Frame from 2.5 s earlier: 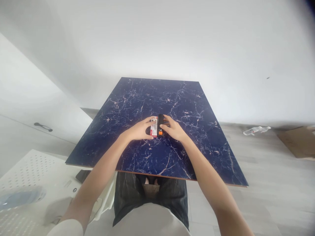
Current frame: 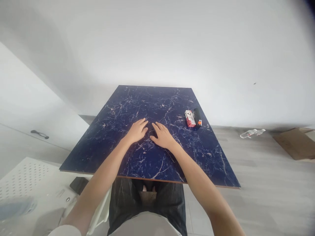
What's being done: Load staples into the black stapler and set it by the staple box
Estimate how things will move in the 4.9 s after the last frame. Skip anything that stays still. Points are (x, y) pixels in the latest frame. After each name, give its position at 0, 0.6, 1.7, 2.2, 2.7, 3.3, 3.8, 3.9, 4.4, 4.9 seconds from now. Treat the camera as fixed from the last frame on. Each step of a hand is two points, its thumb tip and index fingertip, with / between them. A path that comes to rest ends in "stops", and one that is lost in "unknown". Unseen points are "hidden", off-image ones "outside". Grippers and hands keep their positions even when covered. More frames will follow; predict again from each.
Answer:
black stapler with orange end: (197, 118) (197, 118) (197, 118) (197, 118) (197, 118) (197, 118) (196, 115) (197, 115) (176, 113) (133, 113)
white staple box with picture: (188, 115) (188, 115) (188, 115) (188, 115) (188, 115) (188, 115) (188, 115) (189, 114) (169, 113) (128, 114)
small red and white staple box: (191, 123) (191, 123) (191, 123) (191, 123) (191, 123) (191, 123) (189, 123) (191, 120) (173, 117) (154, 119)
left hand: (148, 129)/(150, 123) (149, 134)/(152, 127) (149, 134)/(152, 127) (149, 134)/(152, 127) (149, 134)/(152, 127) (149, 134)/(152, 127) (151, 130)/(154, 126) (151, 130)/(154, 126) (146, 126)/(150, 124) (122, 112)/(124, 110)

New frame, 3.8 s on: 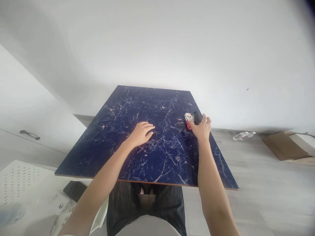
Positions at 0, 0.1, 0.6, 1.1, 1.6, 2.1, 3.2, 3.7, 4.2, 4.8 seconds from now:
black stapler with orange end: (197, 118) (198, 118) (177, 115) (134, 114) (122, 120) (123, 119) (121, 121) (121, 122) (122, 121) (120, 119)
white staple box with picture: (188, 117) (189, 117) (170, 115) (129, 116) (116, 116) stops
small red and white staple box: (190, 125) (191, 122) (173, 120) (155, 121) (135, 123) (114, 125) hidden hidden hidden hidden
left hand: (153, 132)/(156, 128) (153, 133)/(157, 128) (149, 128)/(152, 126) (124, 114)/(127, 111) (117, 125)/(119, 121) (122, 127)/(121, 123) (119, 128)/(119, 126) (120, 127)/(118, 127) (121, 127)/(119, 125) (120, 126)/(117, 127)
right hand: (190, 121)/(203, 114) (189, 123)/(202, 115) (171, 121)/(181, 111) (130, 122)/(136, 111) (131, 120)/(128, 113) (131, 114)/(128, 112) (131, 116)/(129, 116) (137, 111)/(135, 112) (132, 114)/(130, 114) (133, 118)/(132, 113)

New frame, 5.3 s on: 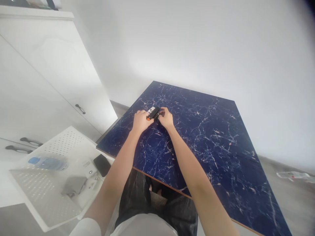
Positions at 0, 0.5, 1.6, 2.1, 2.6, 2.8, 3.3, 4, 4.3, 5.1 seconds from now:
black stapler with orange end: (154, 114) (154, 113) (160, 115) (181, 132) (185, 137) (185, 138) (187, 137) (184, 136) (182, 134) (182, 134)
white staple box with picture: (151, 110) (152, 109) (159, 110) (183, 127) (195, 132) stops
small red and white staple box: hidden hidden hidden hidden (172, 133) (174, 132) (174, 129) (174, 125) stops
small red and white staple box: hidden hidden hidden hidden (176, 137) (176, 137) (177, 134) (180, 128) stops
left hand: (152, 119)/(149, 120) (149, 113)/(149, 115) (161, 120)/(162, 112) (181, 139)/(185, 129) (171, 133)/(173, 128) (170, 130)/(168, 129) (181, 142)/(183, 136) (175, 136)/(177, 135) (173, 134)/(174, 131) (173, 134)/(174, 130)
right hand: (161, 116)/(160, 108) (160, 119)/(160, 114) (173, 113)/(170, 111) (197, 126)/(193, 125) (199, 142)/(198, 133) (192, 145)/(194, 133) (197, 142)/(195, 135) (194, 145)/(193, 135) (202, 145)/(200, 135) (206, 142)/(206, 142)

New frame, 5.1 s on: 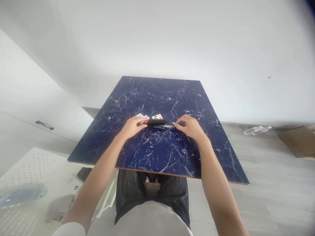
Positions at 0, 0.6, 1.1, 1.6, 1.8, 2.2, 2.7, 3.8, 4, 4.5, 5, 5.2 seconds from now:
black stapler with orange end: (155, 123) (155, 122) (155, 122) (155, 123) (155, 123) (156, 123) (155, 123) (156, 123) (156, 124) (156, 123) (161, 127) (162, 125)
silver strip of staples: (175, 123) (179, 122) (180, 127) (168, 124) (168, 125) (167, 125) (166, 125) hidden hidden hidden hidden hidden
left hand: (146, 125)/(147, 121) (146, 125)/(147, 122) (146, 125)/(147, 121) (146, 126)/(147, 121) (146, 125)/(147, 122) (146, 125)/(147, 121) (146, 125)/(147, 121) (148, 129)/(150, 120) (148, 129)/(150, 120) (152, 131)/(152, 122) (143, 121)/(145, 117) (140, 122)/(142, 119)
right hand: (175, 125)/(176, 125) (179, 123)/(178, 123) (182, 128)/(181, 127) (172, 126)/(171, 126) (172, 126)/(170, 127) (171, 127)/(169, 128) (170, 127)/(169, 128) (171, 127)/(170, 114) (168, 129)/(171, 111) (164, 130)/(168, 111) (160, 127)/(165, 115) (158, 131)/(164, 114)

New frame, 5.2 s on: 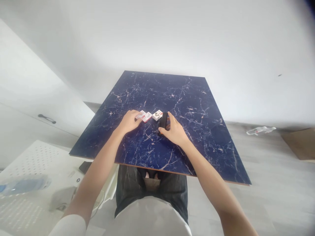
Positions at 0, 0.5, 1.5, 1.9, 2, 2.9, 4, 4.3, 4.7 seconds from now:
small red and white staple box: (140, 116) (146, 123) (159, 127) stops
small red and white staple box: (147, 117) (154, 120) hidden hidden hidden hidden hidden hidden hidden
left hand: (142, 119)/(144, 115) (149, 128)/(153, 116) (159, 133)/(163, 121) (160, 124)/(162, 115) (159, 117)/(162, 110) (158, 134)/(164, 118) (158, 135)/(163, 114) (159, 134)/(164, 118) (158, 134)/(163, 115)

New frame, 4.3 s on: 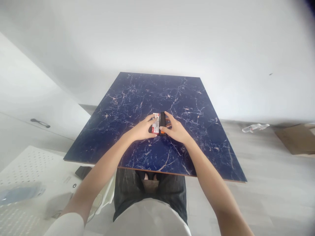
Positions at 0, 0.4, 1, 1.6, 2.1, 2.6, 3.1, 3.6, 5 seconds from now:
black stapler with orange end: (163, 123) (163, 123) (163, 123) (171, 121) (196, 113) (209, 111) stops
white staple box with picture: (156, 117) (156, 117) (156, 117) (164, 116) (187, 110) (201, 109) stops
small red and white staple box: (156, 128) (155, 128) (155, 129) (164, 126) (188, 119) (202, 117) stops
left hand: (156, 136)/(160, 119) (155, 135)/(159, 116) (154, 136)/(160, 122) (163, 133)/(167, 121) (187, 125)/(191, 115) (203, 123)/(205, 114) (171, 114)/(170, 108) (163, 131)/(167, 120) (164, 128)/(164, 121)
right hand: (162, 128)/(164, 112) (162, 128)/(164, 112) (163, 127)/(164, 112) (172, 124)/(172, 110) (197, 116)/(196, 114) (211, 114)/(211, 113) (180, 114)/(178, 107) (149, 138)/(151, 114) (150, 136)/(149, 115)

